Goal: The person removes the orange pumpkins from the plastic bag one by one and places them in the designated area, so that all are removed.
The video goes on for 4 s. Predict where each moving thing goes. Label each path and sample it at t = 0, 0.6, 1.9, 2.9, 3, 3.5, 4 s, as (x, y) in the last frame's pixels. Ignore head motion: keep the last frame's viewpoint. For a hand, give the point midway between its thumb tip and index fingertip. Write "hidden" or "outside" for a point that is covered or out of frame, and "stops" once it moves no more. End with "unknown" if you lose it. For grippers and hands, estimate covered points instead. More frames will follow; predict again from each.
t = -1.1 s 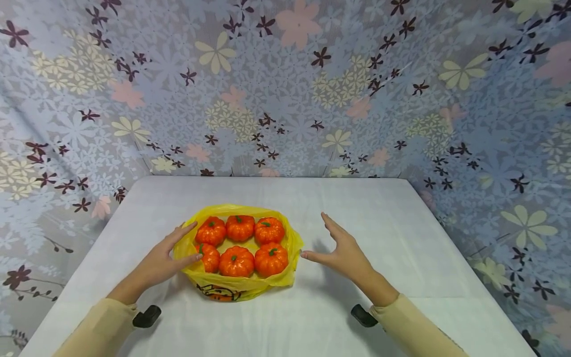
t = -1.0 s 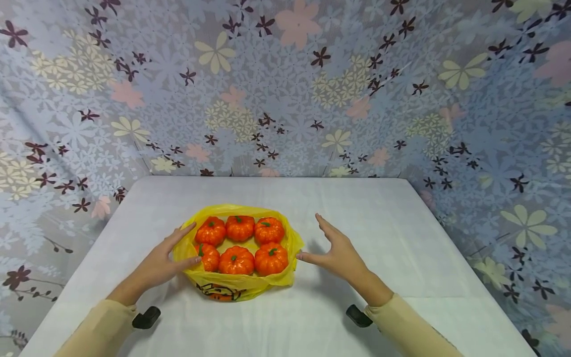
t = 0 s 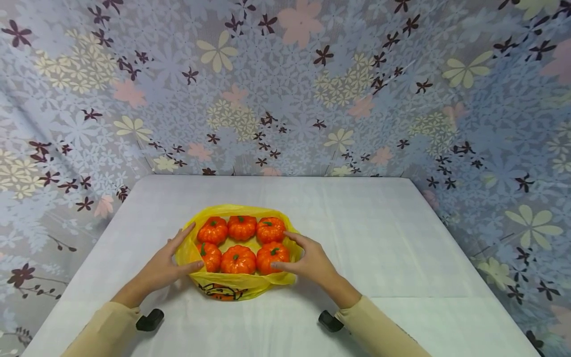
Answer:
small orange pumpkin: (273, 259) (273, 258) (287, 234) (340, 225) (346, 225) (383, 228) (392, 235)
right hand: (284, 247) (279, 253) (293, 230) (346, 220) (353, 220) (390, 223) (399, 230)

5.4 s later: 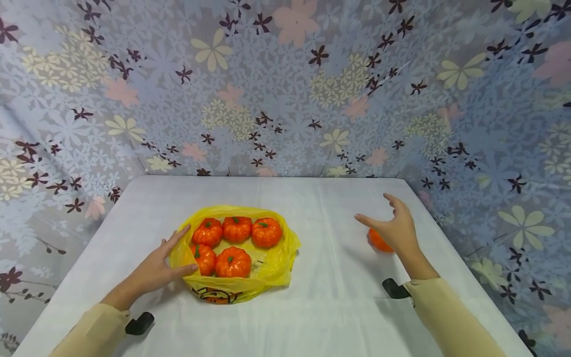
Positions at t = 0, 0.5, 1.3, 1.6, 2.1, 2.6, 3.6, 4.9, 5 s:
small orange pumpkin: (266, 233) (266, 233) (266, 233) (266, 233) (266, 233) (266, 233) (266, 232) (276, 214) (279, 213)
right hand: (378, 203) (351, 205) (301, 214) (289, 220) (280, 225) (276, 227) (274, 230) (284, 212) (287, 211)

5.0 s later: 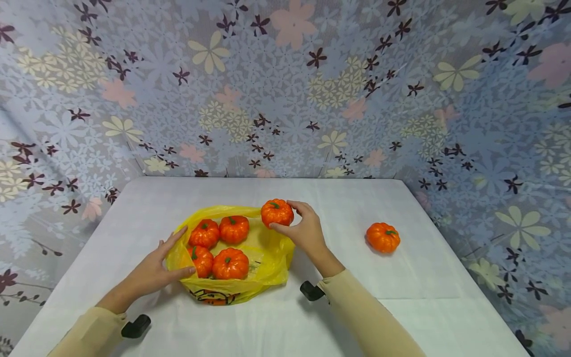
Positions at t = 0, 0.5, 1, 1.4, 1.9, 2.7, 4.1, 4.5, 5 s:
small orange pumpkin: (277, 214) (291, 208) (304, 209) (318, 215) (333, 221) (346, 228) (366, 252) stops
right hand: (285, 212) (300, 207) (312, 208) (326, 213) (340, 220) (353, 227) (361, 228) (347, 228) (325, 238)

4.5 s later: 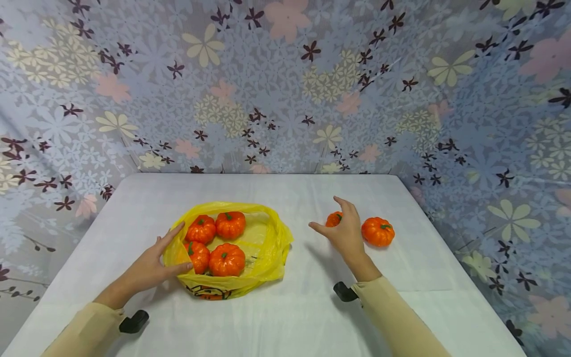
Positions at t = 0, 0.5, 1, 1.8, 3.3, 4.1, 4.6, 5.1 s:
small orange pumpkin: (227, 261) (227, 261) (227, 261) (227, 261) (225, 267) (229, 257) (240, 243) (257, 229)
right hand: (329, 210) (307, 217) (283, 225) (244, 244) (232, 264) (233, 256) (244, 240) (261, 227)

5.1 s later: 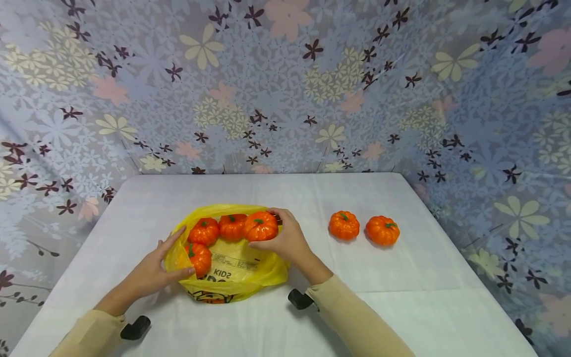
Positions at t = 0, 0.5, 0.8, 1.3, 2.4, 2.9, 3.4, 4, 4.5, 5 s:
small orange pumpkin: (260, 228) (286, 221) (298, 221) (309, 224) (313, 228) stops
right hand: (266, 226) (291, 218) (303, 219) (315, 222) (318, 227) (319, 225) (320, 214) (306, 215) (291, 218) (274, 224)

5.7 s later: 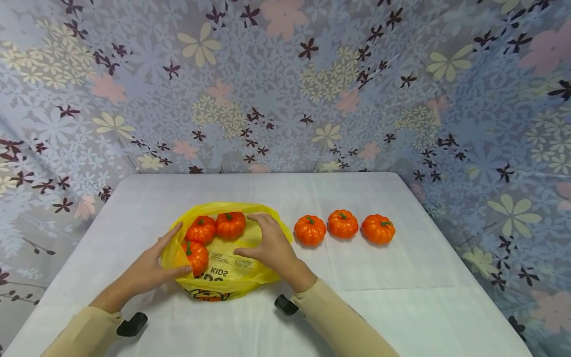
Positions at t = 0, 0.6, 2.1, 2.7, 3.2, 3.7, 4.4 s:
small orange pumpkin: (196, 257) (196, 257) (196, 257) (194, 257) (194, 258) (200, 255) (224, 240)
right hand: (248, 233) (232, 242) (207, 252) (202, 256) (201, 257) (210, 251) (236, 236)

